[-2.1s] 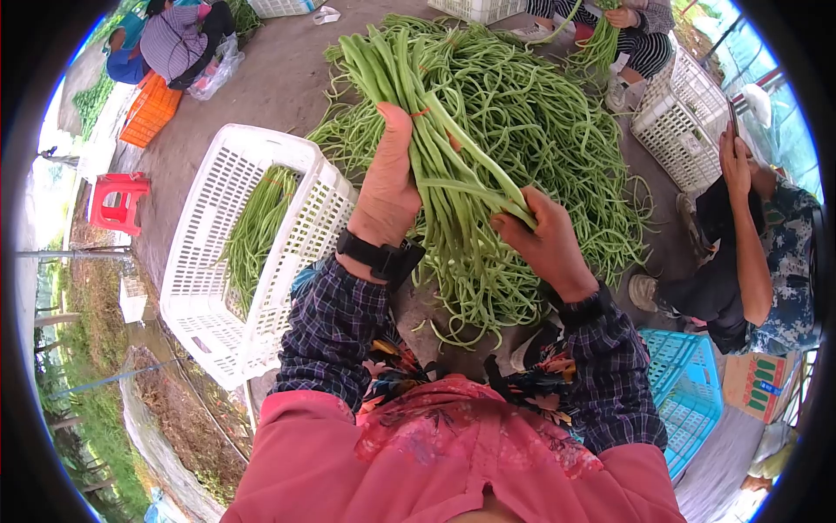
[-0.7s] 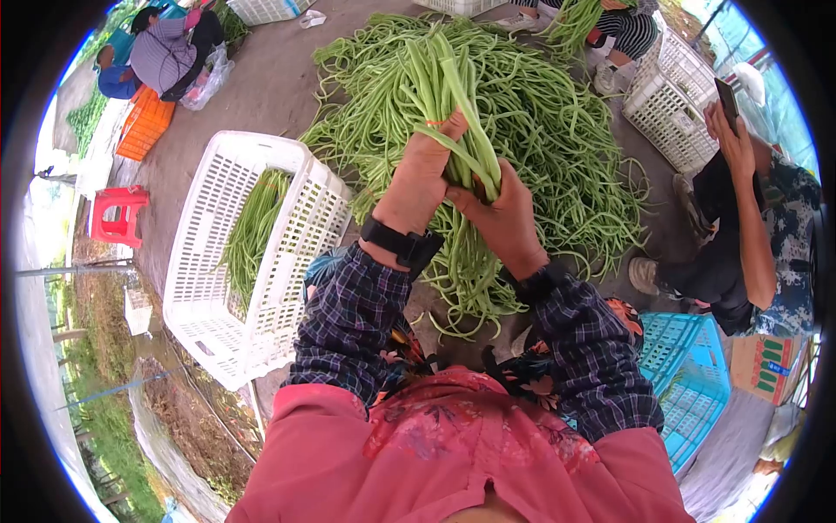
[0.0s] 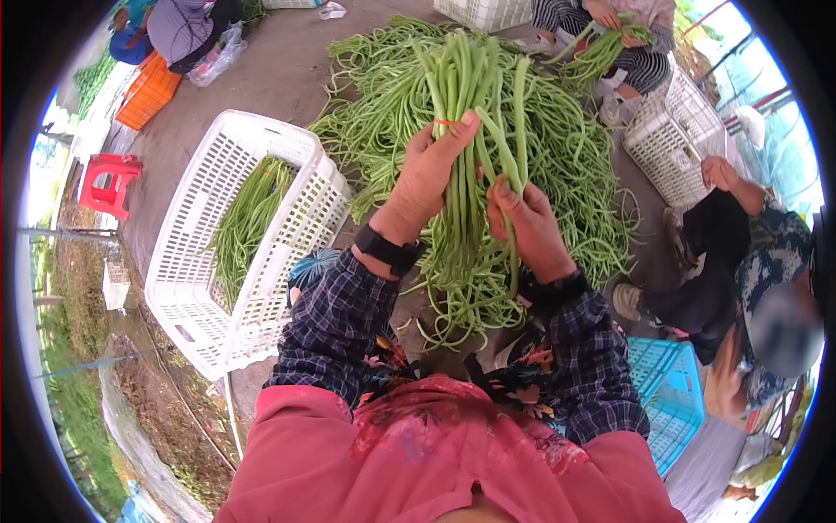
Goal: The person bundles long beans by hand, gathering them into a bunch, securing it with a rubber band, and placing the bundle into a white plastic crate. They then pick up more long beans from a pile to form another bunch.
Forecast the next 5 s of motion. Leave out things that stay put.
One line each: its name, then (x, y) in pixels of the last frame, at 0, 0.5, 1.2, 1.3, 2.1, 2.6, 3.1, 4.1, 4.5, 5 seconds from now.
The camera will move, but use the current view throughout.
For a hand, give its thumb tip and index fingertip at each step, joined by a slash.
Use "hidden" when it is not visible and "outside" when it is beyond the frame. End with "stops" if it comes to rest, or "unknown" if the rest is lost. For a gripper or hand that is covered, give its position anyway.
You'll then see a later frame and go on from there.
rubber-banded bundle of long beans: (461, 157) (417, 156) (446, 164) (462, 169) (506, 184) (500, 168) (491, 164) (518, 157) (511, 155) (500, 148)
handful of loose long beans: (513, 183) (494, 236) (603, 232) (583, 214) (569, 184) (551, 176) (535, 185) (561, 187) (556, 178) (539, 172)
left hand: (469, 118)/(476, 128) (397, 94)/(415, 112) (426, 111)/(441, 114) (449, 120)/(459, 124) (489, 164)/(503, 143) (510, 182)/(499, 144) (499, 160)/(497, 139) (514, 140)/(528, 136) (502, 140)/(507, 127) (498, 146)/(502, 133)
right hand: (500, 183)/(487, 191) (486, 258)/(482, 263) (582, 226)/(586, 214) (552, 216)/(557, 198) (557, 180)/(545, 168) (535, 185)/(529, 169) (512, 203)/(513, 173) (529, 192)/(536, 177) (528, 185)/(525, 171) (510, 181)/(511, 166)

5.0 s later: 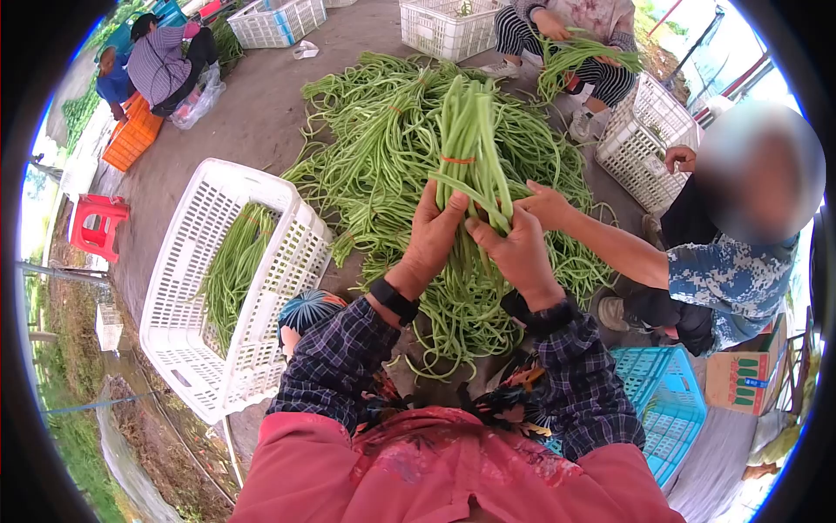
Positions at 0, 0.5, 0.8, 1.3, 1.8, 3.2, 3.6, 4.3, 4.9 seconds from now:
rubber-banded bundle of long beans: (461, 190) (377, 175) (365, 182) (396, 203) (404, 192) (334, 209) (316, 206) (384, 205) (385, 209)
handful of loose long beans: (499, 209) (499, 248) (601, 294) (580, 269) (469, 238) (575, 330) (689, 363) hidden hidden
left hand: (458, 189)/(463, 174) (334, 152)/(364, 146) (316, 160)/(354, 145) (359, 176)/(397, 172) (387, 179)/(415, 174) (263, 173)/(318, 150) (266, 162)/(296, 151) (329, 133)/(366, 128) (325, 138)/(362, 134)
right hand: (471, 222)/(473, 206) (500, 284)/(490, 273) (665, 251)/(656, 247) (568, 263)/(577, 241) (441, 260)/(446, 238) (613, 309)/(604, 290) (754, 351)/(748, 330) unknown

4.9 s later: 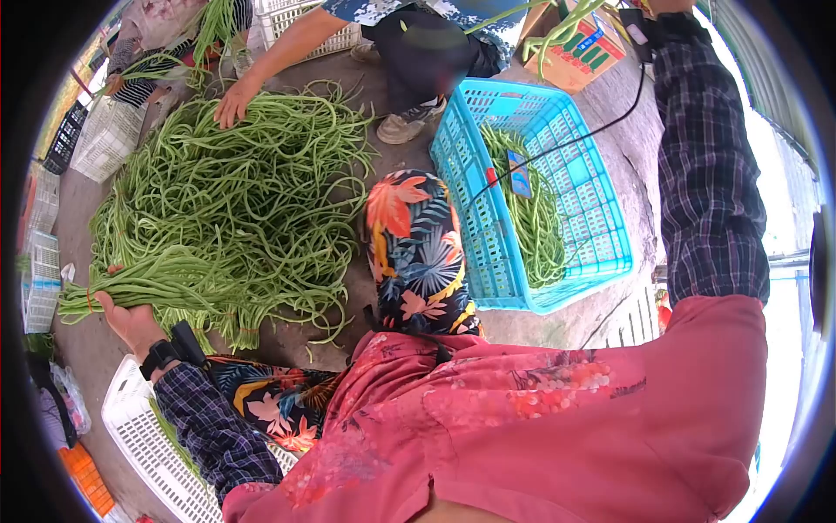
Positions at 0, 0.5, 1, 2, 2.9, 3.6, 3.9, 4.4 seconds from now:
rubber-banded bundle of long beans: (157, 285) (155, 267) (161, 283) (148, 306) (163, 276) (153, 287) (163, 275) (185, 248)
handful of loose long beans: (564, 26) (787, 271) (578, 207) (524, 223) (524, 223) hidden hidden hidden
left hand: (100, 294)/(110, 270) (100, 267)/(114, 243) (103, 279)/(115, 259) (92, 306)/(107, 284) (104, 266)/(122, 244) (125, 279)/(149, 265) (155, 267)/(168, 254) (168, 241)/(191, 231)

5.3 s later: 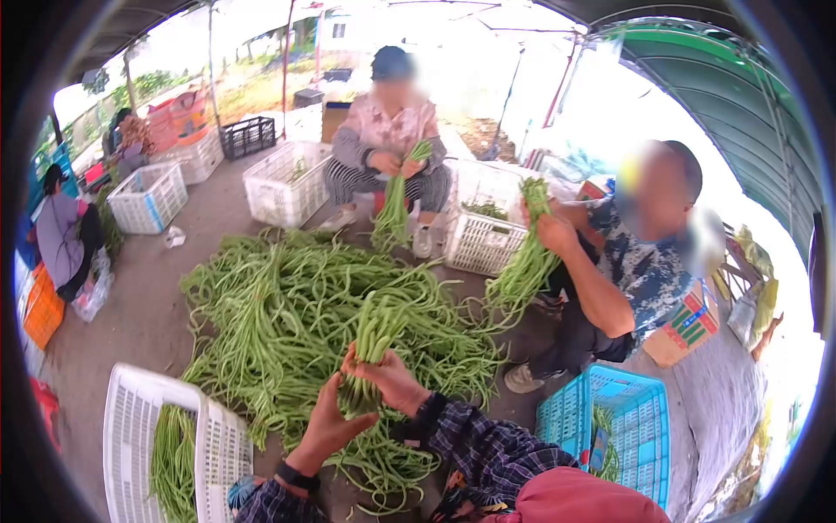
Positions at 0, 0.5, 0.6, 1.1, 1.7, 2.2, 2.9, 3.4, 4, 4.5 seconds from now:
rubber-banded bundle of long beans: (370, 360) (379, 360) (378, 358) (389, 380) (391, 380) (378, 371) (327, 362) (322, 362) stops
left hand: (373, 421)/(339, 373) (382, 408)/(359, 373) (383, 408)/(363, 372) (401, 429)/(397, 405) (400, 428)/(396, 394) (386, 414)/(376, 382) (358, 397)/(341, 373) (355, 397)/(339, 370) (351, 401)/(335, 386) (351, 404)/(337, 381)
right hand: (355, 368)/(349, 355) (363, 362)/(359, 358) (363, 371)/(359, 355) (388, 337)/(382, 336) (393, 334)/(385, 344) (389, 348)/(369, 342) (618, 355)/(653, 256) (595, 367)/(626, 302) (515, 435)/(487, 422) (599, 422)/(612, 366)

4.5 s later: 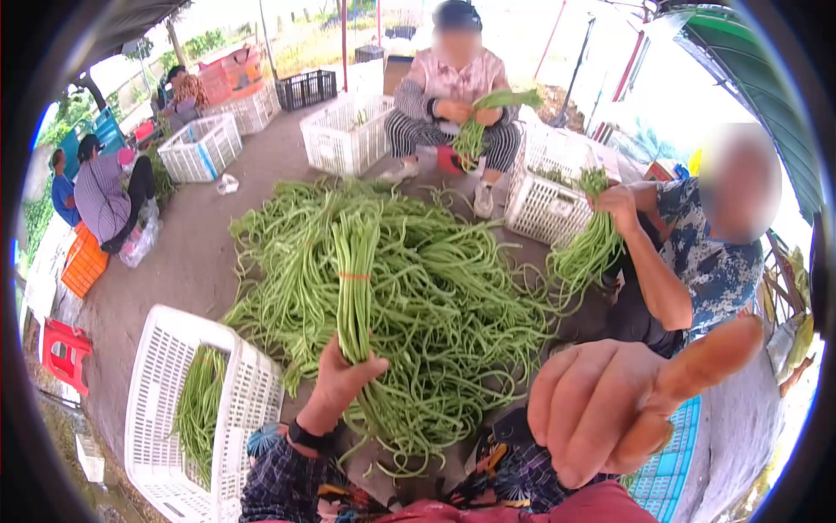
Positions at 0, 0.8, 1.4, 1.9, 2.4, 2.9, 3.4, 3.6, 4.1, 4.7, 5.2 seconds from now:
rubber-banded bundle of long beans: (355, 320) (329, 325) (414, 345) (394, 345) (416, 339) (419, 327) (390, 351) (308, 349) (68, 437) (191, 419) (229, 416)
left hand: (382, 363)/(372, 336) (359, 355)/(345, 323) (419, 392)/(413, 349) (407, 398)/(418, 354) (407, 359)/(411, 341) (442, 366)/(404, 311) (426, 362)/(397, 321) (358, 376)/(325, 335) (74, 427)/(64, 422) (189, 441)/(176, 427) (245, 422)/(237, 416)
right hand: (662, 450)/(703, 380) (624, 317)/(604, 307) (407, 300)/(407, 288) (458, 264)/(426, 247) (414, 314)/(412, 281) (415, 294)/(421, 271) (404, 321)/(406, 262) (406, 295)/(397, 242) (384, 323)/(383, 314) (424, 342)/(425, 338) (405, 342)/(409, 339)

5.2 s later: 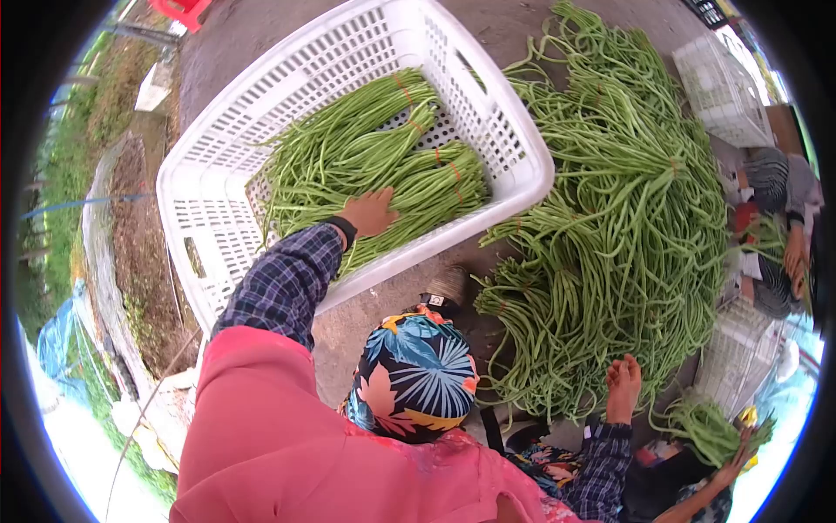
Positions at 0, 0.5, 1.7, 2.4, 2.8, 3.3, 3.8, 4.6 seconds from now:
thick rubber-banded bundle of long beans: (536, 314) (536, 314) (540, 314) (537, 400) (660, 483) (655, 500) (651, 494) (674, 468)
left hand: (396, 216)/(388, 194) (408, 197)/(390, 163) (629, 434)/(629, 379) (654, 417)/(666, 380) (673, 422)/(682, 383) (701, 467)/(718, 417) outside/(681, 485) (693, 498)/(707, 457)
right hand: (626, 363)/(626, 356) (596, 372)/(599, 363) (515, 315)/(518, 305) (521, 407)/(537, 395) (658, 515)/(678, 511) outside/(708, 512) outside/(711, 489) (679, 505)/(688, 492)

